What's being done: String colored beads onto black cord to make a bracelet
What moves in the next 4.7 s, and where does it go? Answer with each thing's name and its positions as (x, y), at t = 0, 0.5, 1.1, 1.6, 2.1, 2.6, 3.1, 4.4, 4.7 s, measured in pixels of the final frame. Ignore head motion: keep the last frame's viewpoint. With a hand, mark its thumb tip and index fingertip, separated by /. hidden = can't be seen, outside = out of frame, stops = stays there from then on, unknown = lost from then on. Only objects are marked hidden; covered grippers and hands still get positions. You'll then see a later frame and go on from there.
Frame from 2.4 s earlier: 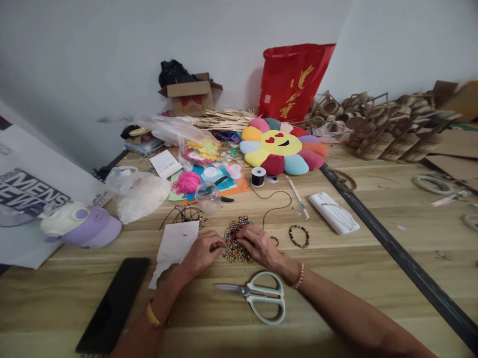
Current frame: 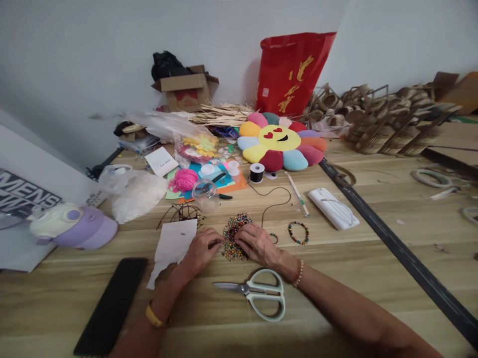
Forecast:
left hand: (221, 243)/(225, 245) (221, 242)/(225, 244) (224, 244)/(228, 246) (224, 243)/(226, 245) (229, 245)/(227, 243) stops

